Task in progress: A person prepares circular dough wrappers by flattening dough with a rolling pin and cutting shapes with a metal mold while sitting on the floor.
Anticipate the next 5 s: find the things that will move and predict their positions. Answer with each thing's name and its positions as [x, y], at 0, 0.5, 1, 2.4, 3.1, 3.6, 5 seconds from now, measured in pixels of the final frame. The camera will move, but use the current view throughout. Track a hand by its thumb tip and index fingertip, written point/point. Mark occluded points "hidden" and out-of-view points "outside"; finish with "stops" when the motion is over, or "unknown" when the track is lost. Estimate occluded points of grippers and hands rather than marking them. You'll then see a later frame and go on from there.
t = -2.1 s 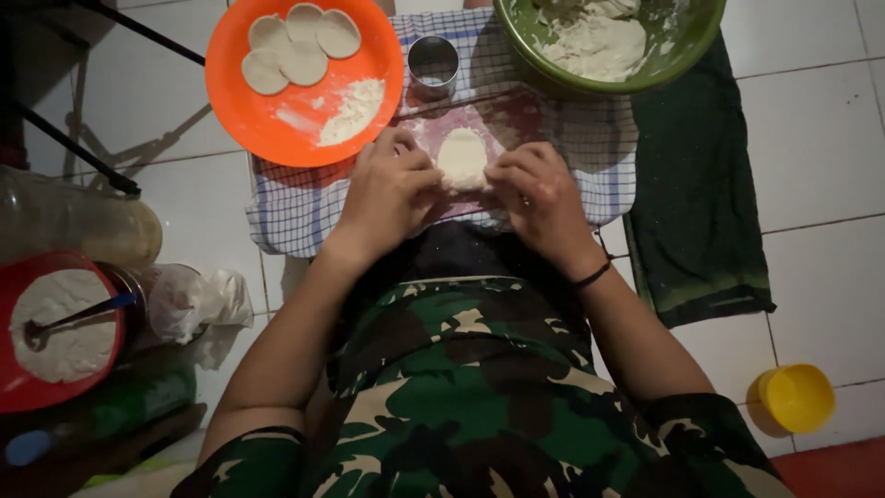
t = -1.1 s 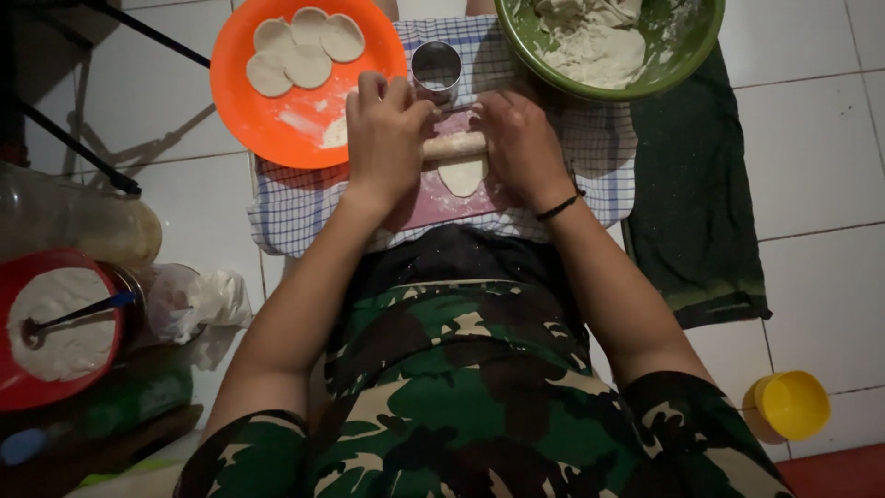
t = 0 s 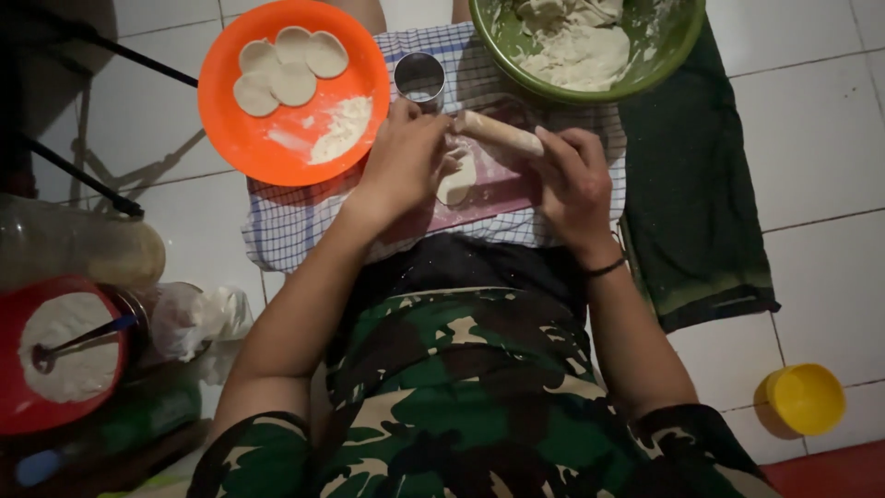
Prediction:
small wooden rolling pin: [512, 137] [515, 132] [500, 138] [441, 155] [446, 181] [448, 202] [497, 126]
flat round dough wrapper: [456, 174] [458, 176] [444, 180] [438, 170] [438, 170] [438, 170] [454, 176]
left hand: [453, 166]/[450, 141] [458, 167]/[463, 155] [427, 176]/[418, 156] [424, 146]/[416, 138] [439, 189]/[427, 180] [428, 215]/[423, 219] [450, 179]/[446, 157]
right hand: [535, 159]/[537, 130] [533, 159]/[538, 128] [527, 166]/[526, 133] [469, 155]/[452, 122] [469, 170]/[462, 173] [471, 205]/[468, 202] [512, 155]/[520, 126]

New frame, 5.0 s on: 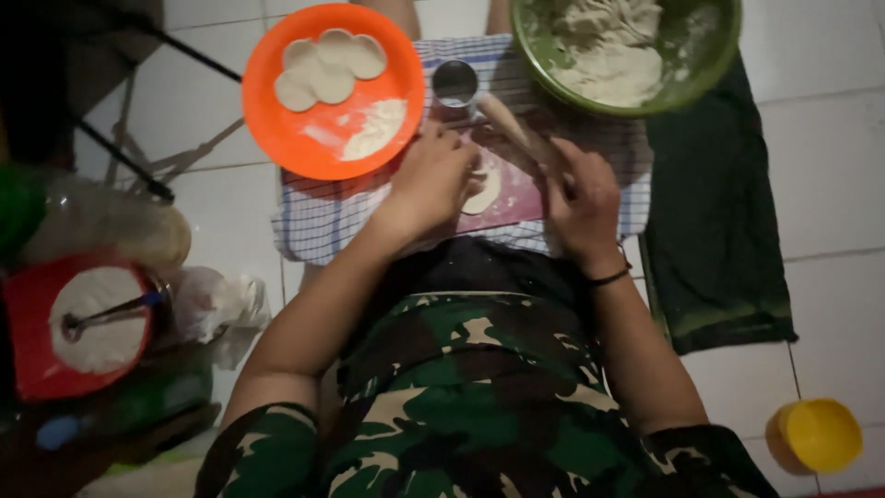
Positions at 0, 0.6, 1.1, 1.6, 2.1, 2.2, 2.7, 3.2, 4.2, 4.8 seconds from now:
small wooden rolling pin: [526, 140] [523, 144] [508, 155] [474, 180] [471, 189] [472, 188] [476, 200] [487, 209] [541, 140] [521, 153]
flat round dough wrapper: [480, 185] [483, 180] [463, 179] [463, 179] [463, 179] [463, 179] [463, 179] [463, 179] [480, 194] [480, 192]
left hand: [475, 188]/[472, 167] [490, 168]/[491, 159] [435, 171]/[432, 153] [450, 175]/[447, 172] [458, 194]/[451, 181] [460, 190]/[445, 201] [459, 213]/[449, 210] [416, 168]/[427, 157] [479, 192]/[478, 170] [452, 191]/[452, 169]
right hand: [539, 169]/[549, 141] [537, 172]/[550, 147] [531, 181]/[532, 158] [507, 174]/[495, 163] [495, 185]/[501, 191] [494, 187]/[500, 200] [503, 204]/[493, 198] [521, 212]/[508, 200] [552, 172]/[561, 145] [539, 181]/[542, 161]

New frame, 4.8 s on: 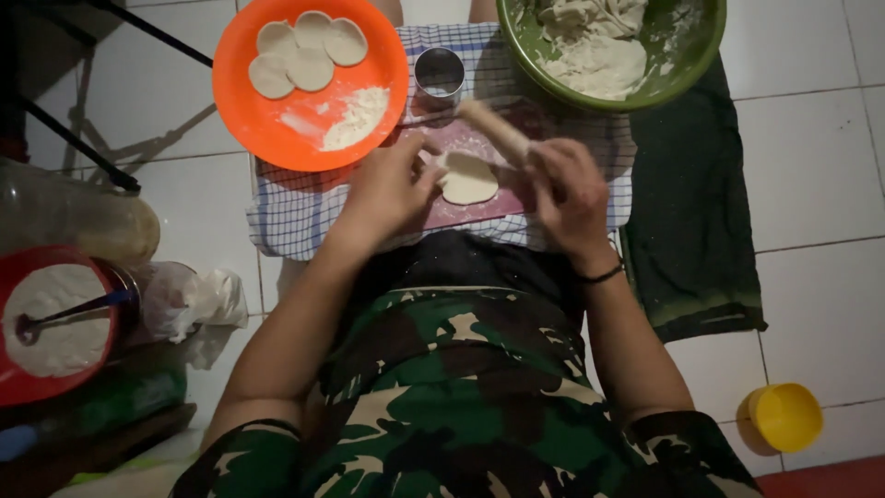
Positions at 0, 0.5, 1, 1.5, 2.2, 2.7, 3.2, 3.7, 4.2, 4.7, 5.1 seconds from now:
small wooden rolling pin: [507, 138] [469, 194] [461, 169] [462, 162] [472, 153] [511, 129] [511, 129] [512, 131] [462, 162] [464, 138] [464, 171]
left hand: [436, 177]/[436, 154] [454, 194]/[459, 175] [455, 165]/[448, 157] [462, 146]/[451, 141] [453, 99]/[437, 100] [461, 170]/[458, 152] [467, 161]/[457, 152] [444, 168]/[440, 159] [455, 184]/[447, 165] [445, 136]/[446, 124] [453, 191]/[441, 189]
right hand: [525, 167]/[528, 147] [507, 211]/[479, 186] [483, 193]/[484, 168] [495, 177]/[486, 153] [485, 170]/[483, 139] [531, 162]/[543, 147] [519, 157]/[541, 149] [521, 157]/[539, 144] [494, 178]/[484, 163] [499, 154]/[489, 130] [497, 192]/[485, 190]

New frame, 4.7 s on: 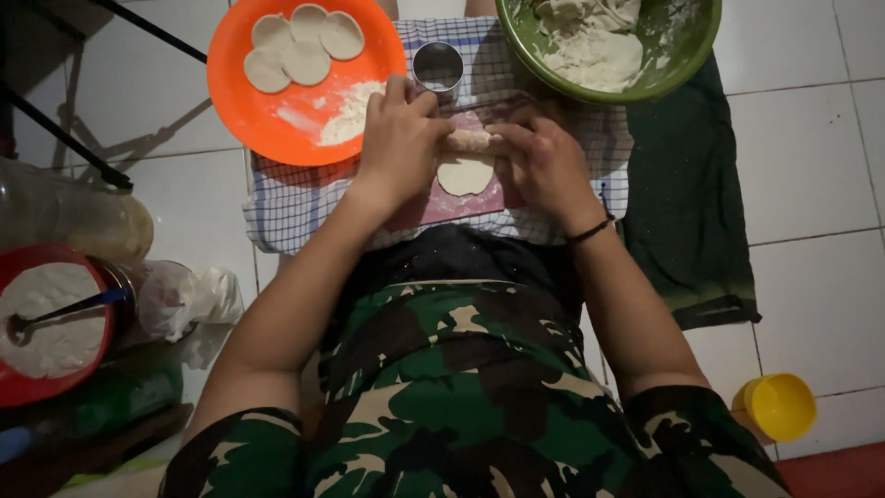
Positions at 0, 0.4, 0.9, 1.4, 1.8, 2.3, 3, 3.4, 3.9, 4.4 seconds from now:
small wooden rolling pin: [470, 141] [471, 174] [518, 143] [508, 126] [509, 141] stops
round metal cutter mold: [437, 71] [437, 71] [437, 71] [439, 87] [472, 135] [474, 160] [468, 175] stops
left hand: [447, 139]/[448, 127] [455, 194]/[443, 191] [414, 121]/[411, 98] [428, 115]/[421, 90] [469, 165]/[454, 147] [461, 180]/[456, 144] [453, 171]/[452, 147] [452, 155]/[447, 138] [454, 156]/[453, 167] [449, 163]/[443, 177]
right hand: [501, 157]/[491, 133] [500, 194]/[487, 193] [531, 180]/[536, 148] [531, 161]/[525, 137] [489, 169]/[495, 125] [486, 179]/[493, 157] [482, 189]/[484, 168] [497, 157]/[497, 134] [480, 162]/[476, 152] [481, 161]/[473, 142]

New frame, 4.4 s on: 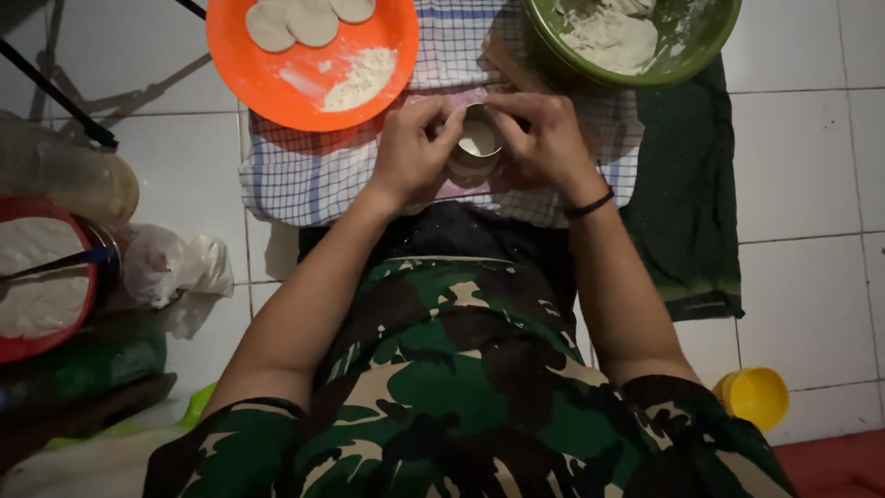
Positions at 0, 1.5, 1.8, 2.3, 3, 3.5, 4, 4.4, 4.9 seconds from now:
round metal cutter mold: [477, 137] [474, 137] [468, 72] [452, 33] stops
ring of dough trimming: hidden hidden hidden [437, 155] [452, 147] outside hidden hidden hidden
left hand: [462, 119]/[453, 134] [465, 101]/[468, 107] [430, 106]/[434, 83] [435, 114]/[439, 112] [441, 114]/[445, 104] [441, 121]/[442, 108] [446, 118]/[450, 110] stops
right hand: [495, 120]/[488, 99] [498, 122]/[488, 115] [489, 60]/[478, 52] [476, 94]/[473, 74] [488, 119]/[496, 110] outside [488, 127]/[485, 102] [462, 144]/[476, 124] [471, 143]/[482, 129]

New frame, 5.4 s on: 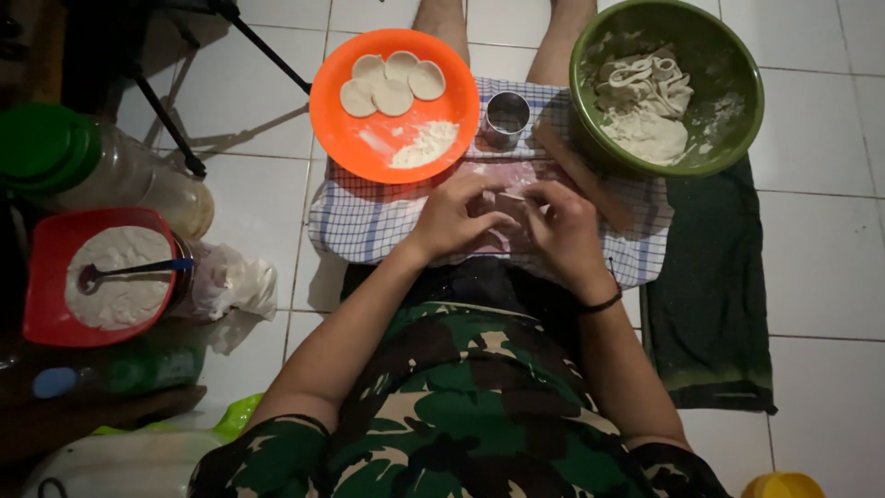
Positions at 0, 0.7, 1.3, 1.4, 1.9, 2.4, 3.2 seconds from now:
flat round dough wrapper: [507, 201] [505, 199] [489, 175] [463, 145] [370, 123] [372, 119] [387, 117]
left hand: [508, 222]/[503, 185] [501, 195]/[502, 188] [481, 174]/[490, 164] [452, 145]/[460, 137] [368, 109]/[366, 104] [370, 107]/[367, 95] [353, 31]/[347, 11]
right hand: [521, 205]/[519, 197] [520, 206]/[524, 198] [525, 199]/[527, 190] [524, 198]/[525, 187] [526, 194]/[525, 187] [527, 195]/[525, 188] [577, 207]/[588, 180]

